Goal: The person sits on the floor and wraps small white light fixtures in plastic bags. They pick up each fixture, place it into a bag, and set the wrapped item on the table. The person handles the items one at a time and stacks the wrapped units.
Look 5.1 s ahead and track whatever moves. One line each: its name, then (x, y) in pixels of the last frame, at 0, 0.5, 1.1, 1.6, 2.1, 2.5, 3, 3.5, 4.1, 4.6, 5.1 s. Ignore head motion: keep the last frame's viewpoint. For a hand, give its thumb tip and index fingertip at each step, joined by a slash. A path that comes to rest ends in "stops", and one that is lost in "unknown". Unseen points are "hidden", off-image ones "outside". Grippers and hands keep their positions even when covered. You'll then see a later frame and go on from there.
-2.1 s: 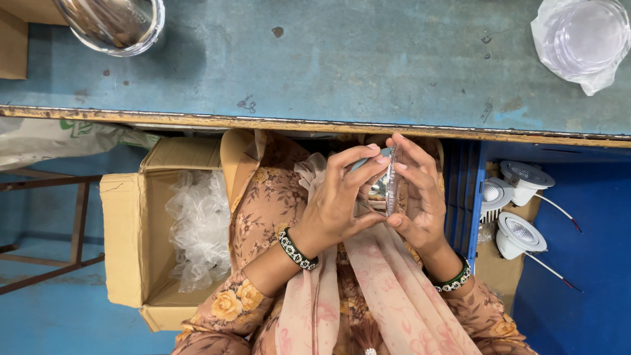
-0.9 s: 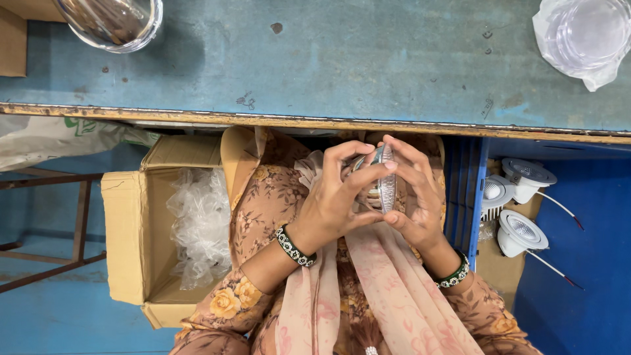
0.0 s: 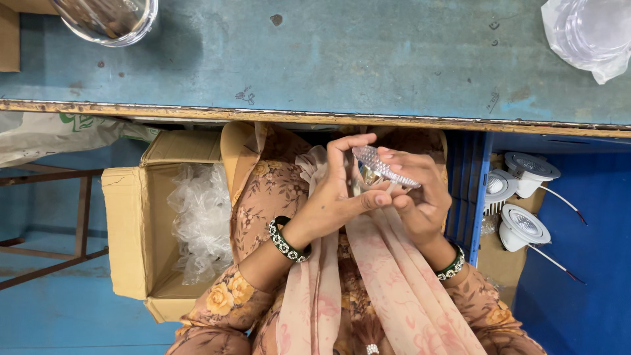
chrome reflector cup with clear lens: (380, 171) (372, 179) (361, 179) (357, 180) (375, 165) (378, 169) (376, 167) (379, 161) (390, 168) (381, 176) (381, 177)
left hand: (386, 199)/(362, 141) (392, 204)/(371, 150) (340, 175)/(351, 147) (342, 176)/(351, 147) (367, 176)/(358, 134) (371, 183)/(362, 144) (373, 188)/(357, 148) (372, 189)/(348, 143) (374, 216)/(367, 154) (364, 174)/(371, 139) (372, 183)/(373, 145)
right hand: (396, 204)/(392, 170) (395, 188)/(386, 165) (379, 189)/(382, 166) (376, 191)/(381, 176) (369, 195)/(382, 170) (384, 198)/(386, 173) (385, 194)/(391, 180) (392, 201)/(394, 143) (392, 177)/(401, 139) (409, 183)/(399, 149) (405, 185)/(394, 150)

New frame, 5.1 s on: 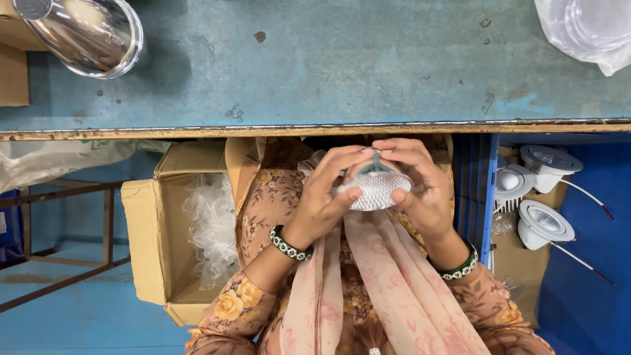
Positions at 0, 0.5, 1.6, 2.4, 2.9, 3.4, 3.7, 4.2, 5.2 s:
chrome reflector cup with clear lens: (375, 185) (379, 188) (411, 166) (210, 26) outside stops
stack of clear lenses in plastic wrap: (586, 23) (586, 23) (586, 23) (586, 23) (586, 23) (586, 23) (586, 23) outside (494, 7)
left hand: (364, 193)/(366, 153) (377, 207)/(366, 158) (400, 224)/(384, 156) (249, 63)/(185, 21) (238, 43)/(154, 4) (256, 56)/(202, 30) (259, 58)/(221, 33) (261, 61)/(227, 38) (252, 65)/(226, 46)
right hand: (396, 194)/(386, 158) (383, 203)/(385, 186) (446, 142)/(426, 132) (396, 96)/(412, 59) (393, 93)/(398, 74) (436, 75)/(433, 66) (591, 23)/(626, 6) outside outside

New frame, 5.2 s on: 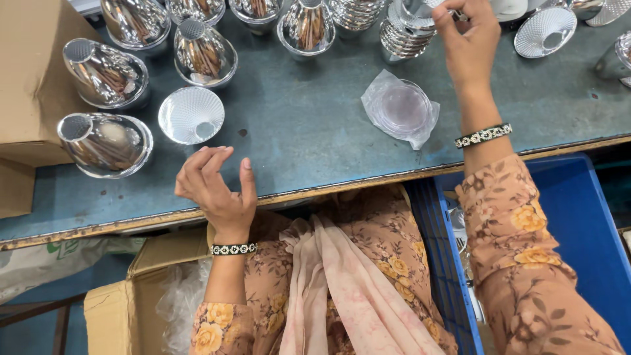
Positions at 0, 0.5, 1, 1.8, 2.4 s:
chrome reflector cup: (418, 10) (452, 8) (297, 145) (296, 143) (325, 209)
clear round lens: hidden hidden hidden (416, 85) (362, 213)
left hand: (246, 159)/(228, 149) (254, 163)/(232, 152) (299, 173)/(273, 120) (295, 169)/(276, 120) (337, 239)/(315, 180)
right hand: (435, 9)/(441, 13) (492, 15)/(483, 24) (331, 186)/(334, 156) (401, 112)/(421, 67) (371, 241)/(361, 181)

